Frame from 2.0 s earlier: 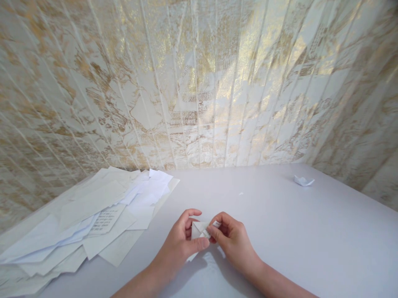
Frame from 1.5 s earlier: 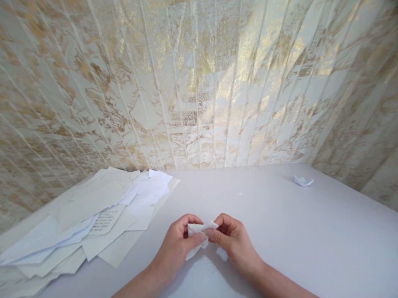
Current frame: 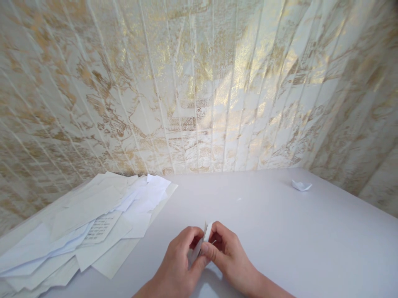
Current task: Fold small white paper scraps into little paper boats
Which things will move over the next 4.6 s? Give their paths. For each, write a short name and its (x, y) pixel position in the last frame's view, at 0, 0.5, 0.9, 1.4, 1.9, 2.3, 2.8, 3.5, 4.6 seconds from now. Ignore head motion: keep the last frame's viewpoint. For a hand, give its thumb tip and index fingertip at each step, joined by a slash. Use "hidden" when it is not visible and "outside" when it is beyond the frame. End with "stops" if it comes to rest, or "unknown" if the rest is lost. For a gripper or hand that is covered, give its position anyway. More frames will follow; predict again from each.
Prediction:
folded off-white paper with writing: (204, 239) (208, 234) (210, 228) (209, 221) (209, 219) (208, 226) (210, 229) (214, 234) (203, 221)
left hand: (209, 249)/(208, 245) (208, 247)/(213, 245) (206, 240)/(214, 238) (203, 226)/(210, 217) (202, 230)/(209, 215) (202, 232)/(209, 215) (202, 228)/(209, 218) (209, 226)/(212, 223) (205, 226)/(202, 214)
right hand: (202, 242)/(208, 246) (208, 240)/(209, 248) (210, 233)/(207, 242) (214, 226)/(208, 236) (213, 224)/(214, 233) (216, 232)/(217, 234) (220, 229)/(216, 226) (222, 229)/(210, 227) (212, 231)/(212, 226)

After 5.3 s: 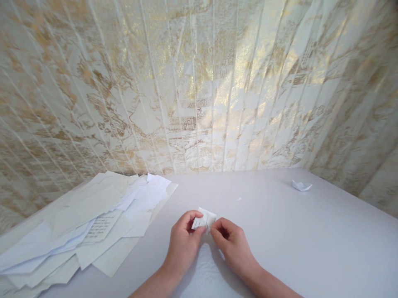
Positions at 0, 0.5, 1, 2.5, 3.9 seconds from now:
folded off-white paper with writing: (205, 220) (207, 221) (205, 227) (213, 226) (209, 232)
right hand: (213, 229)/(215, 239) (221, 232)/(206, 229) (220, 233)/(210, 239) (217, 227)/(214, 229) (213, 226)/(213, 227)

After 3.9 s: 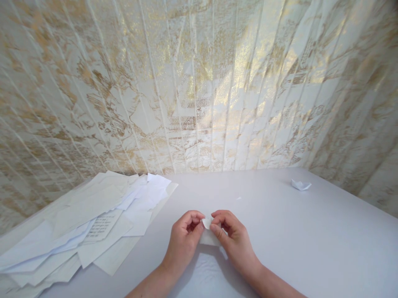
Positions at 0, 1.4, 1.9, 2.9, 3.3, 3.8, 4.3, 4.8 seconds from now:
folded off-white paper with writing: (208, 231) (214, 241) (214, 237) (212, 232) (212, 230) (211, 230) (212, 237) (211, 230)
left hand: (205, 222)/(205, 221) (202, 231)/(207, 236) (207, 235)/(212, 235) (209, 233)/(207, 231) (209, 230)/(208, 229) (209, 233)/(206, 229) (210, 227)/(209, 231) (208, 228)/(207, 224)
right hand: (213, 225)/(213, 226) (215, 230)/(215, 239) (220, 227)/(219, 235) (219, 233)/(219, 233) (220, 226)/(220, 228) (219, 224)/(215, 223) (218, 231)/(216, 233) (219, 223)/(219, 228)

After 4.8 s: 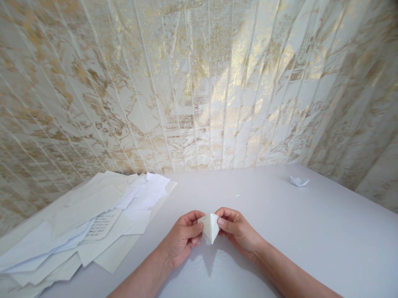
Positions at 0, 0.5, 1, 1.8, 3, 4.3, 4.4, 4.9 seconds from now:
folded off-white paper with writing: (210, 227) (209, 219) (209, 217) (208, 211) (209, 220) (207, 224) stops
left hand: (206, 225)/(206, 221) (201, 216)/(201, 211) (203, 217)/(201, 209) (194, 208)/(196, 208) (201, 218)/(199, 210) (199, 221)/(197, 220) (198, 219)/(196, 219) (197, 221)/(193, 223)
right hand: (217, 220)/(217, 224) (219, 214)/(216, 214) (218, 215)/(216, 209) (218, 210)/(218, 207) (220, 215)/(219, 214) (219, 226)/(211, 217) (216, 228)/(211, 224) (224, 225)/(208, 232)

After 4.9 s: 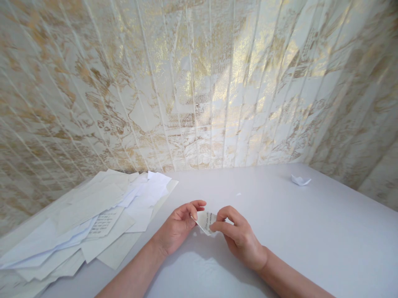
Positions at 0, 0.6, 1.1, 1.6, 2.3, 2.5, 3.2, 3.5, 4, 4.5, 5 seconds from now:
folded off-white paper with writing: (206, 222) (205, 220) (208, 227) (205, 219) (204, 222) (205, 223) (206, 225) (207, 227) (208, 225) (208, 221) (208, 214)
left hand: (198, 219)/(194, 221) (191, 220)/(203, 223) (202, 228)/(201, 226) (199, 216)/(198, 220) (200, 220)/(198, 221) (201, 221)/(197, 223) (201, 219)/(198, 224) (198, 223)/(198, 225) (199, 225)/(200, 223) (199, 217)/(200, 211) (202, 213)/(202, 208)
right hand: (225, 223)/(209, 230) (223, 223)/(210, 227) (215, 218)/(215, 222) (216, 225)/(212, 216) (215, 226)/(212, 219) (214, 226)/(212, 219) (216, 227)/(211, 222) (218, 224)/(215, 226) (220, 220)/(219, 223) (219, 215)/(217, 214) (216, 216)/(216, 211)

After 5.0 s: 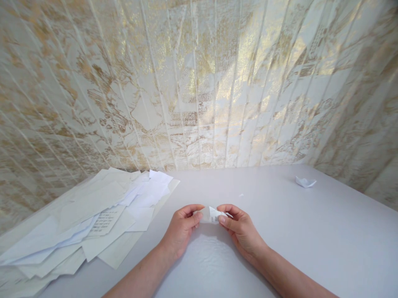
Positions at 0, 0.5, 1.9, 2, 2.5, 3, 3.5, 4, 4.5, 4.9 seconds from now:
left hand: (205, 214)/(204, 209) (204, 210)/(206, 214) (200, 214)/(203, 204) (199, 214)/(203, 206) (199, 214)/(203, 214) (201, 219)/(205, 225) (200, 221)/(204, 231) (201, 217)/(202, 226) (201, 215)/(204, 218) (200, 214)/(205, 215)
right hand: (219, 218)/(219, 212) (217, 213)/(218, 216) (219, 211)/(222, 214) (219, 212)/(222, 213) (218, 218)/(217, 219) (225, 220)/(214, 212) (226, 222)/(213, 213) (221, 222)/(211, 212) (222, 218)/(217, 216) (224, 222)/(216, 220)

